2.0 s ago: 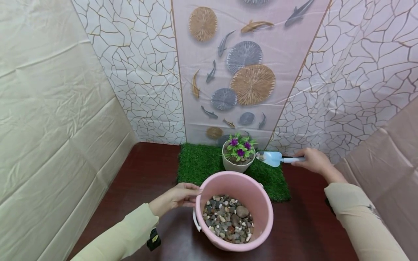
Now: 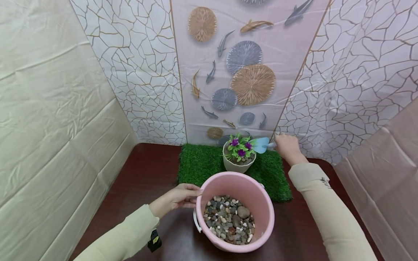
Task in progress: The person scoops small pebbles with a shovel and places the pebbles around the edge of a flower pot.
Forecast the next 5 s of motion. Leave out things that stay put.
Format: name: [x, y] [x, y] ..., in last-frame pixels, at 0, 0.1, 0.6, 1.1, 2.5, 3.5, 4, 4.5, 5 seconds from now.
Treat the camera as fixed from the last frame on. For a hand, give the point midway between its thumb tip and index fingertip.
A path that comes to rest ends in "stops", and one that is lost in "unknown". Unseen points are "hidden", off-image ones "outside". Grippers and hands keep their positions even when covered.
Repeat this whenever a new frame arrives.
light blue hand shovel: [265, 146] [264, 146] [272, 147] [277, 153] [242, 184] [240, 201] [235, 209] stops
right hand: [279, 146] [279, 146] [289, 149] [294, 154] [261, 182] [254, 194] [252, 201] [250, 206] [250, 204]

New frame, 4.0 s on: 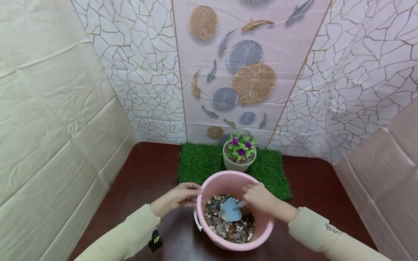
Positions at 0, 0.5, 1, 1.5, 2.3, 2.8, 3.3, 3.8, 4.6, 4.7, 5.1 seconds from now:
light blue hand shovel: [235, 208] [234, 211] [233, 210] [232, 210] [230, 207] [234, 195] [246, 179] [260, 170] [270, 163] [269, 162] [266, 160]
right hand: [252, 200] [250, 205] [250, 203] [250, 204] [249, 201] [254, 192] [265, 176] [279, 169] [286, 163] [285, 162] [281, 160]

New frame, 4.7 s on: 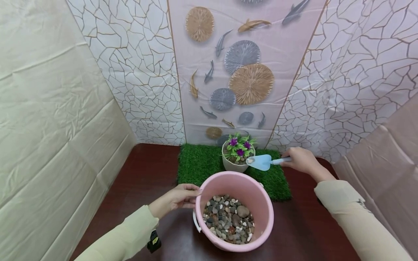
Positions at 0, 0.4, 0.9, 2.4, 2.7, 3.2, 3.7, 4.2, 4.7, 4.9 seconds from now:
light blue hand shovel: [268, 162] [264, 160] [261, 158] [273, 156] [272, 155] [254, 167] [242, 188] [238, 197] [234, 201] [227, 208]
right hand: [284, 162] [280, 160] [277, 158] [289, 154] [290, 154] [273, 165] [261, 186] [258, 191] [253, 195] [247, 202]

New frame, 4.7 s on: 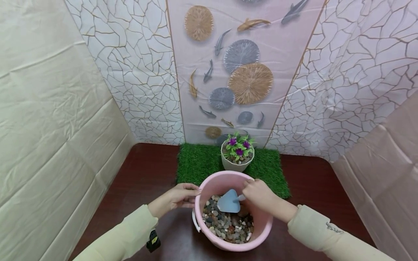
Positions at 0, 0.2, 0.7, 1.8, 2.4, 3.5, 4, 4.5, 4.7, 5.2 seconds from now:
light blue hand shovel: [233, 201] [226, 208] [226, 210] [227, 213] [230, 207] [243, 184] [249, 180] [257, 174] [259, 172] [267, 167]
right hand: [252, 194] [247, 202] [244, 205] [244, 206] [248, 199] [262, 179] [266, 175] [274, 171] [277, 169] [285, 166]

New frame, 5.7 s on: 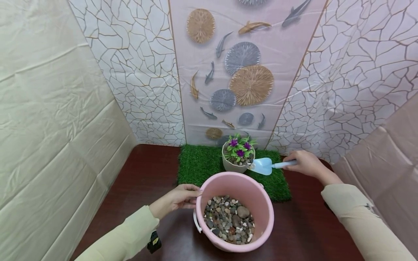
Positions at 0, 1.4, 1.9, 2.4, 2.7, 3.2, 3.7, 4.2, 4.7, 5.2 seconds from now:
light blue hand shovel: [269, 166] [264, 158] [265, 156] [270, 155] [273, 156] [271, 157] [264, 160] [250, 171] [244, 189] [241, 205]
right hand: [286, 165] [278, 157] [280, 155] [286, 155] [288, 155] [289, 157] [283, 161] [269, 170] [263, 186] [259, 198]

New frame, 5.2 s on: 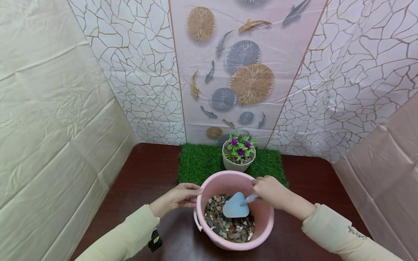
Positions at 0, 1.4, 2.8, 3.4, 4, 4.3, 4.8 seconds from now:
light blue hand shovel: [241, 204] [228, 215] [232, 203] [236, 192] [243, 186] [249, 182] [256, 175]
right hand: [259, 197] [244, 209] [249, 196] [254, 187] [261, 182] [266, 179] [274, 173]

